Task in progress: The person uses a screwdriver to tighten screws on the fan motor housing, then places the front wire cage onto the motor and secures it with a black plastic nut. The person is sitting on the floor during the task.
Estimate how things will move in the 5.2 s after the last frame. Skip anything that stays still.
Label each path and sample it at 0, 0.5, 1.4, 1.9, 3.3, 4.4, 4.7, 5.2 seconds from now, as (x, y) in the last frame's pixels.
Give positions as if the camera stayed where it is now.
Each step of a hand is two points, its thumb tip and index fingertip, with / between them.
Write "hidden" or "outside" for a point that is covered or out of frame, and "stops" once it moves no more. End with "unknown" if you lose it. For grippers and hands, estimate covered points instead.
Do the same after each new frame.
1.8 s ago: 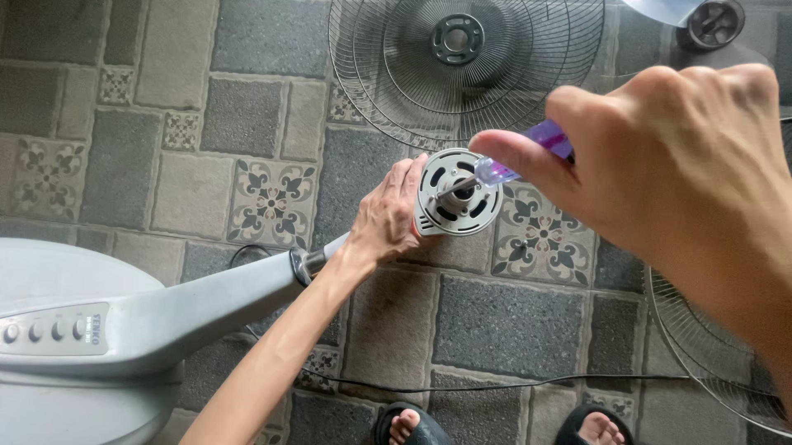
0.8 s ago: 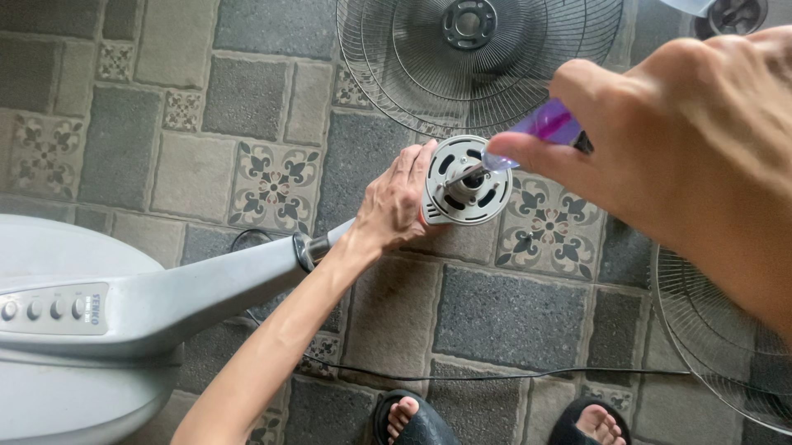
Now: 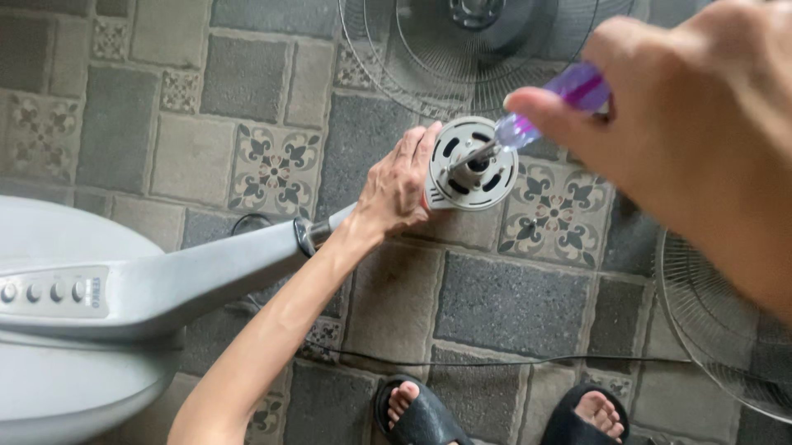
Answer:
purple-handled screwdriver: (526, 126) (522, 127) (610, 90) (592, 96) (575, 98) (565, 88) stops
grey fan motor housing: (473, 163) (472, 164) (482, 164) (484, 164) (490, 165) (485, 158) (481, 157) (479, 163)
left hand: (420, 189)/(432, 121) (427, 186)/(431, 120) (426, 192)/(439, 122) (437, 194)/(439, 122) (434, 186)/(445, 124) (440, 185)/(440, 115) (463, 183)/(437, 114) (428, 190)/(436, 118)
right hand: (532, 114)/(610, 103) (524, 114)/(600, 107) (660, 89)/(684, 29) (634, 90)/(655, 39) (627, 101)/(602, 59) (591, 95)/(596, 70) (571, 87)/(572, 57) (598, 97)/(597, 61)

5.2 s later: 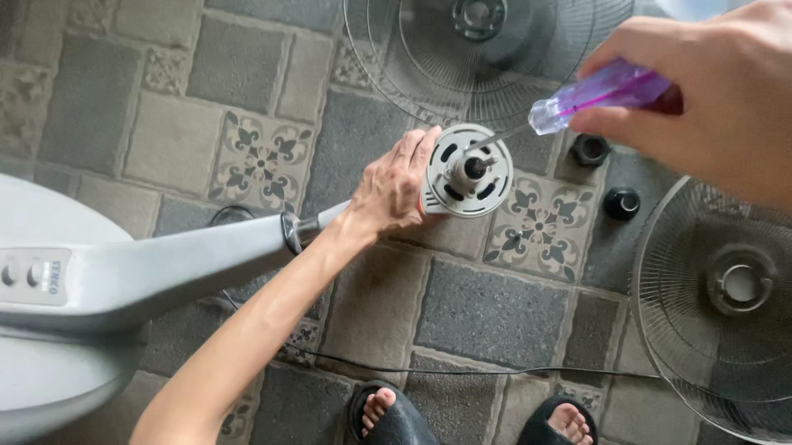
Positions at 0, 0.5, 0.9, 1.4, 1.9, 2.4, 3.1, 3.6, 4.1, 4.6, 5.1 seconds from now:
purple-handled screwdriver: (564, 109) (652, 139) (714, 220) (687, 302) (690, 302) (661, 318) (649, 326) (677, 297) (659, 222) (647, 204) (588, 187)
small metal screw: hidden hidden hidden hidden hidden hidden (469, 229) (478, 194) (483, 195) (482, 197) (476, 197)
left hand: (417, 194)/(432, 122) (412, 185)/(428, 122) (438, 203)/(437, 103) (507, 245)/(524, 232) (524, 266)/(525, 262) (465, 222)/(471, 217) (454, 224)/(461, 224) (462, 212)/(457, 179) (417, 209)/(442, 126) (410, 185)/(442, 125) (410, 181)/(445, 127)
right hand: (603, 120)/(603, 85) (695, 148)/(707, 114) (759, 248)/(769, 229) (712, 315)/(720, 313) (726, 317)/(724, 311) (724, 348)/(696, 332) (699, 368)/(699, 334) (731, 335)/(739, 312) (707, 242)/(708, 214) (694, 215)/(693, 187) (625, 213)/(614, 169)

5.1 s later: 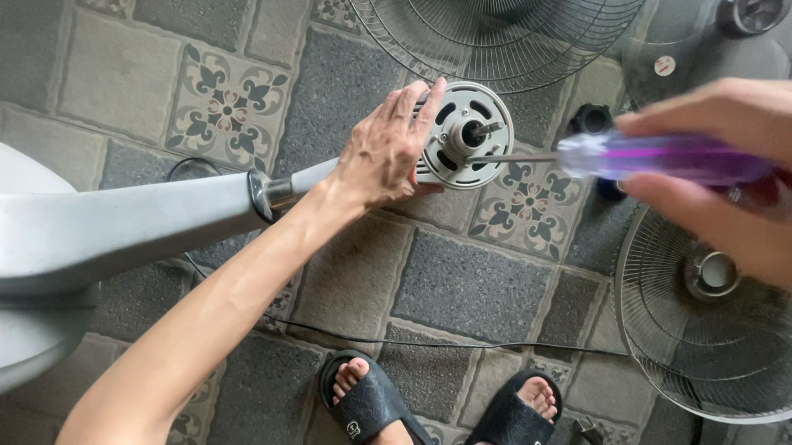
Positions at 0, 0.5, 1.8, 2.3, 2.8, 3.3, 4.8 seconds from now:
purple-handled screwdriver: (600, 156) (575, 135) (596, 114) (583, 135) (590, 131) (586, 116) (582, 139)
right hand: (639, 188)/(633, 137) (577, 131)/(632, 129) (622, 156)/(626, 66) (597, 107)/(698, 139) (630, 154)/(626, 89) (589, 96)/(658, 74) (591, 126)/(677, 119)

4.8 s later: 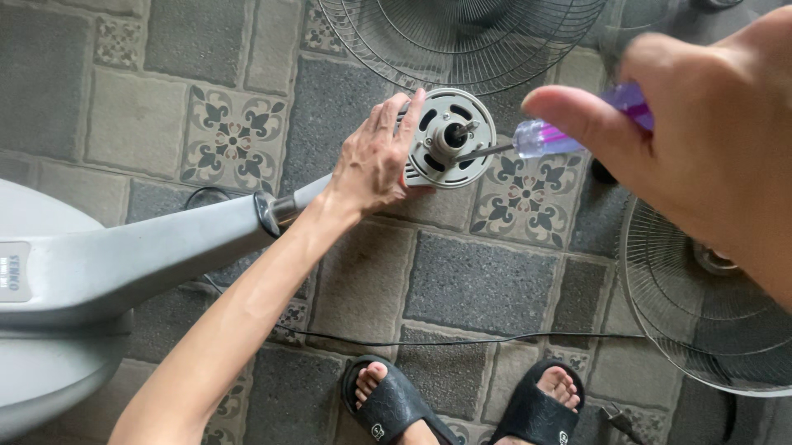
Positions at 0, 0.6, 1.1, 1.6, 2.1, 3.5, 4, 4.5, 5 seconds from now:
left hand: (387, 153)/(416, 88) (385, 152)/(419, 87) (381, 145)/(416, 89) (384, 155)/(416, 90) (384, 161)/(411, 90) (387, 158)/(413, 89) (390, 163)/(412, 89) (436, 208)/(405, 83) (384, 193)/(400, 81)
right hand: (552, 123)/(633, 108) (570, 158)/(578, 100) (572, 178)/(576, 91) (580, 138)/(646, 133) (588, 172)/(573, 89) (539, 155)/(582, 93) (548, 166)/(591, 115) (547, 159)/(573, 99) (545, 167)/(555, 110)

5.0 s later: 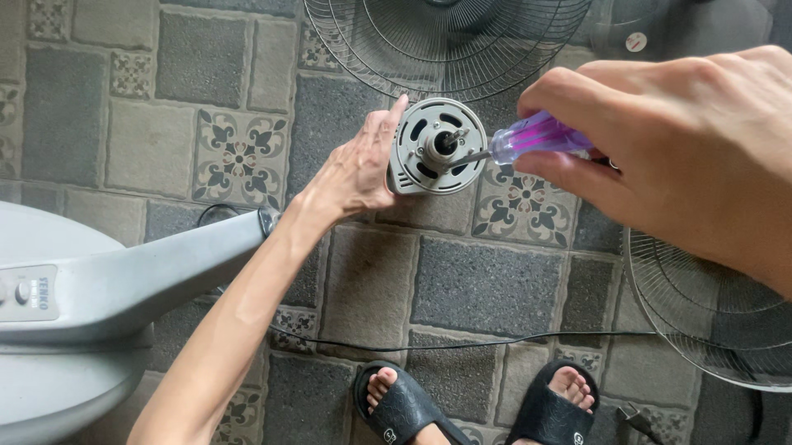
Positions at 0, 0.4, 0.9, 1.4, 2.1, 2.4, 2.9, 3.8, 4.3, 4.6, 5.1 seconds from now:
purple-handled screwdriver: (520, 142) (516, 143) (512, 143) (517, 139) (513, 146) (510, 140) (514, 139) (504, 201) (493, 199) (492, 200) (472, 222)
left hand: (390, 201)/(398, 92) (377, 190)/(400, 101) (380, 191)/(400, 104) (405, 198)/(399, 88) (393, 186)/(410, 96) (393, 189)/(408, 96) (394, 185)/(408, 94) (403, 193)/(401, 94) (413, 189)/(396, 94) (411, 200)/(393, 95) (399, 111)/(391, 103)
right hand: (528, 171)/(537, 114) (526, 171)/(540, 125) (516, 142)/(577, 128) (529, 164)/(544, 100) (525, 174)/(543, 127) (516, 162)/(563, 123) (507, 137)/(546, 127) (478, 156)/(475, 161) (468, 155)/(466, 162) (469, 156)/(467, 163) (452, 172)/(450, 191)

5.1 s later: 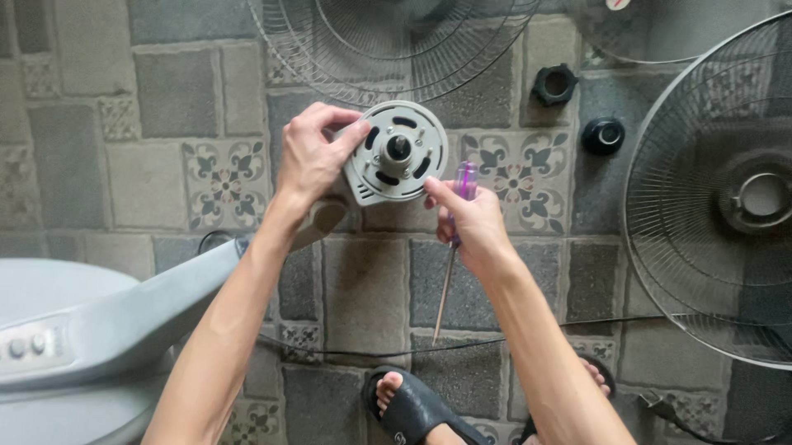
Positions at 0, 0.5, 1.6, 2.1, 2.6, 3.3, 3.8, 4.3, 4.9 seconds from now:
purple-handled screwdriver: (458, 230) (447, 230) (448, 202) (447, 201) (455, 164) (457, 153) (464, 168) (466, 188) (460, 188)
grey fan motor housing: (398, 152) (388, 157) (379, 170) (367, 172) (377, 188) (384, 173) (381, 170) (374, 166) (369, 167)
left hand: (365, 125)/(358, 117) (374, 148)/(356, 107) (401, 224)/(366, 113) (358, 203)/(319, 120) (315, 172)/(317, 166) (324, 154)/(326, 160) (319, 159)/(318, 149) (366, 228)/(298, 133) (360, 222)/(304, 133)
right hand: (428, 180)/(432, 199) (428, 185)/(428, 184) (419, 169)/(419, 172) (410, 172)/(413, 175) (411, 151)/(418, 154) (408, 131)/(419, 135) (418, 133)/(427, 137) (424, 155)/(427, 156) (417, 153)/(420, 156)

